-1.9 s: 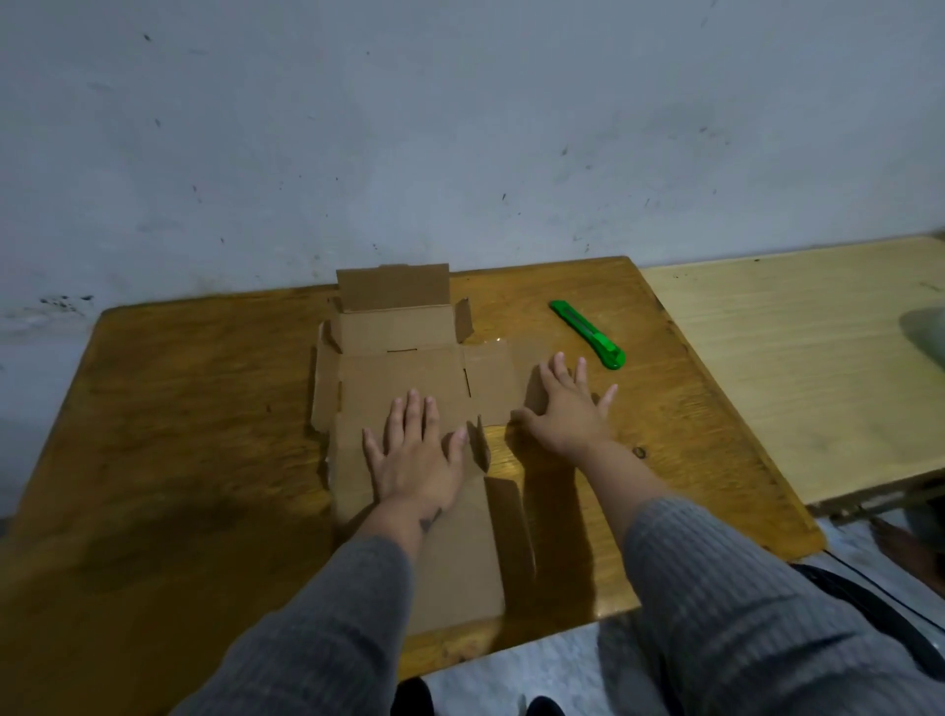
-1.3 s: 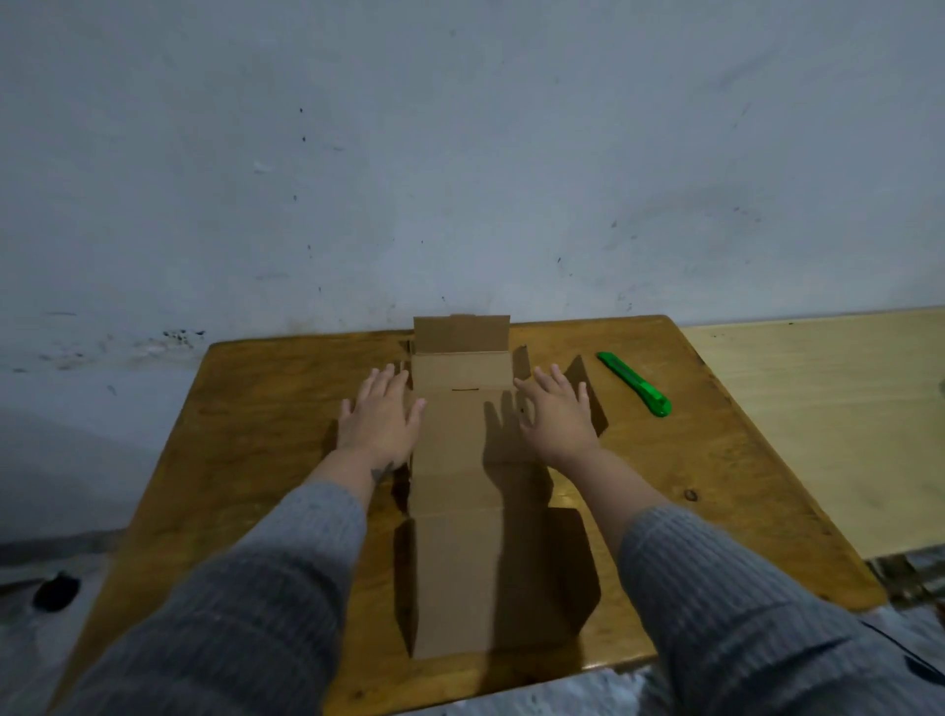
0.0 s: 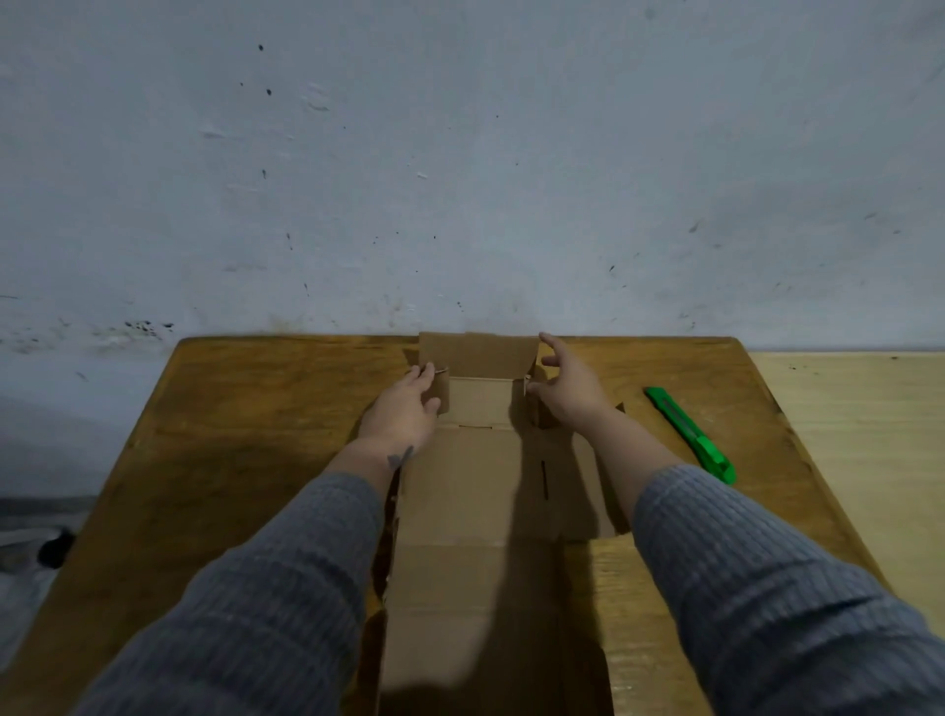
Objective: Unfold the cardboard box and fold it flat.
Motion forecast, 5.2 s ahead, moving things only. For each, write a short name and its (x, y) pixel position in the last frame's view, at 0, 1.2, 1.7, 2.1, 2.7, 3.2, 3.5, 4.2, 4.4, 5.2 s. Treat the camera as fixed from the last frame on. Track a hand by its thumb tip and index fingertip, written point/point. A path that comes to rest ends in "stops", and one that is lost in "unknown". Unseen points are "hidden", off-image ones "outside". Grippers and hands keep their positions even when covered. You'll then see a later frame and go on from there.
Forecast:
brown cardboard box: (472, 531) (444, 542) (451, 541) (447, 544) (440, 543) (445, 513) (437, 489) (430, 482) (424, 464) (424, 457)
left hand: (433, 395)/(427, 358) (433, 403)/(411, 357) (449, 408)/(427, 357) (442, 405)/(425, 354) (416, 395)/(401, 377) (535, 452)/(464, 383) (570, 467)/(510, 382) (559, 458)/(517, 387) (555, 455)/(520, 381) (553, 465)/(518, 374)
right hand: (530, 384)/(543, 332) (501, 405)/(488, 368) (501, 354)/(495, 365) (494, 373)/(492, 382) (497, 372)/(498, 402) (556, 384)/(557, 400) (591, 403)/(589, 419) (592, 395)/(574, 398) (604, 399)/(589, 400) (574, 459)/(580, 425)

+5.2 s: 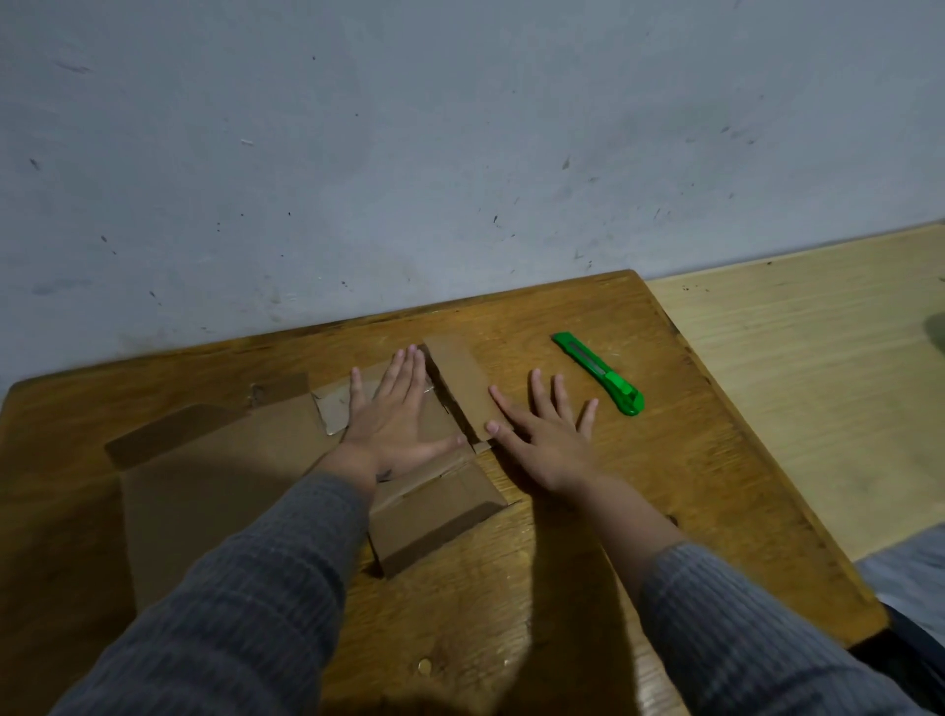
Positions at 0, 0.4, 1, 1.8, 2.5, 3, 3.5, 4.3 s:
brown cardboard box: (332, 455) (328, 459) (351, 471) (409, 474) (424, 473) (433, 461) (427, 446) (422, 450)
left hand: (469, 432)/(420, 346) (466, 420)/(427, 354) (446, 453)/(428, 399) (478, 627)/(474, 487) (493, 580)/(463, 482) (463, 500)/(413, 455) (459, 458)/(423, 406) (463, 457)/(433, 398)
right hand: (489, 422)/(492, 385) (477, 422)/(500, 379) (492, 426)/(490, 363) (561, 457)/(588, 403) (591, 521)/(568, 457) (571, 479)/(551, 437) (544, 440)/(535, 395) (540, 418)/(537, 405)

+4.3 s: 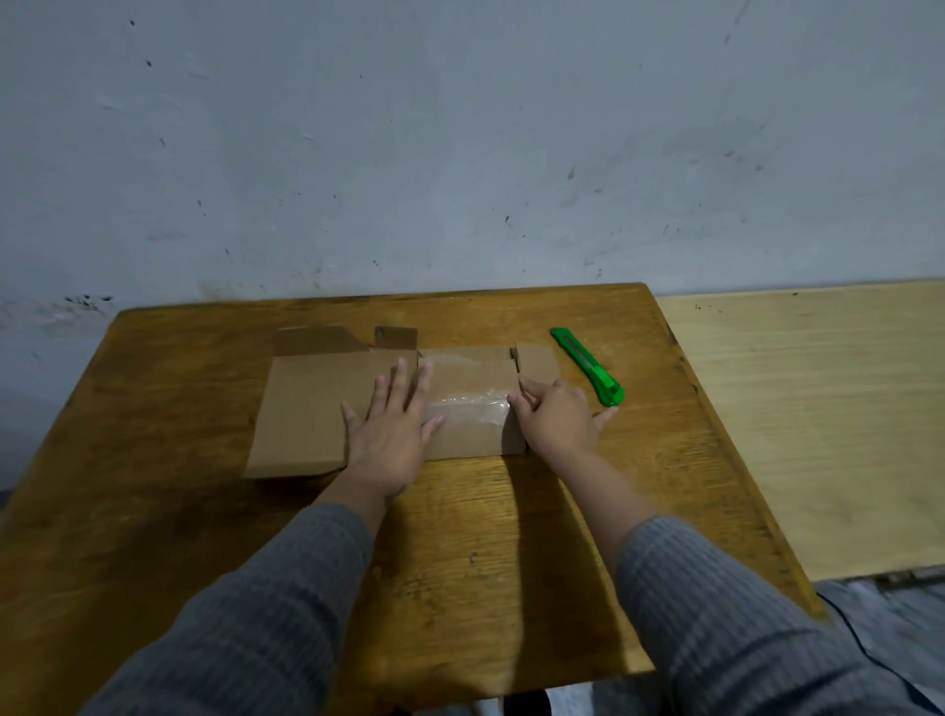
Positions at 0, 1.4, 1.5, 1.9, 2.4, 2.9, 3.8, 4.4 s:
brown cardboard box: (409, 400) (395, 411) (394, 412) (393, 412) (404, 407) (424, 425) (416, 424) (415, 429)
left hand: (442, 410)/(424, 357) (462, 430)/(439, 378) (464, 429)/(440, 377) (462, 425)/(439, 375) (490, 416)/(483, 369) (516, 409)/(497, 362) (498, 410)/(495, 367) (494, 408)/(493, 370)
right hand: (516, 389)/(520, 382) (528, 409)/(536, 357) (524, 408)/(526, 354) (522, 379)/(520, 361) (533, 402)/(547, 357) (551, 388)/(545, 347) (524, 401)/(522, 375) (515, 407)/(551, 389)

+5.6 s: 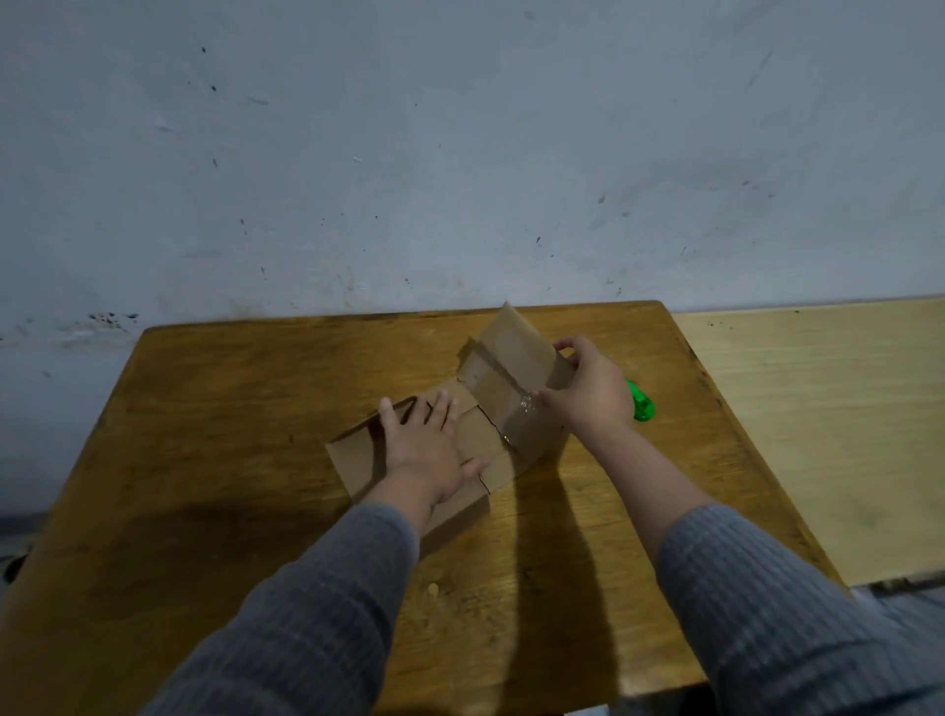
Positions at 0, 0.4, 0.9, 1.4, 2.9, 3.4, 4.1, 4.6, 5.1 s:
brown cardboard box: (470, 421) (481, 414) (479, 414) (470, 428) (450, 437) (432, 444) (432, 436) (427, 435) (439, 443)
left hand: (490, 451)/(456, 393) (503, 444)/(466, 389) (502, 440)/(466, 388) (503, 448)/(472, 401) (420, 479)/(408, 431) (421, 483)/(397, 432) (419, 485)/(414, 436) (429, 478)/(417, 432) (417, 479)/(412, 434)
right hand: (535, 391)/(552, 347) (555, 365)/(568, 331) (547, 367)/(561, 325) (527, 388)/(522, 331) (509, 398)/(498, 340) (457, 462)/(442, 399) (445, 465)/(452, 414) (445, 441)/(450, 398) (463, 433)/(458, 385)

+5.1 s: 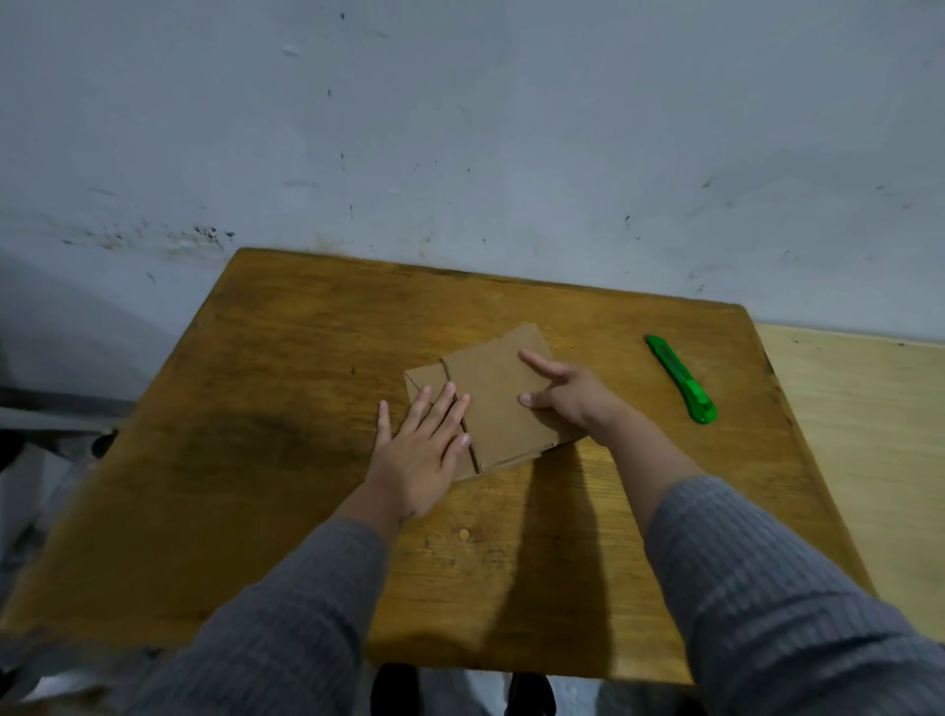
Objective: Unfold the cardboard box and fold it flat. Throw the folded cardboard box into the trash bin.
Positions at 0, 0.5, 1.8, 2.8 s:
brown cardboard box: (492, 402) (597, 396) outside outside
left hand: (465, 431)/(466, 388) (553, 403)/(516, 348) outside outside
right hand: (517, 396)/(519, 350) (618, 411)/(647, 362) outside outside

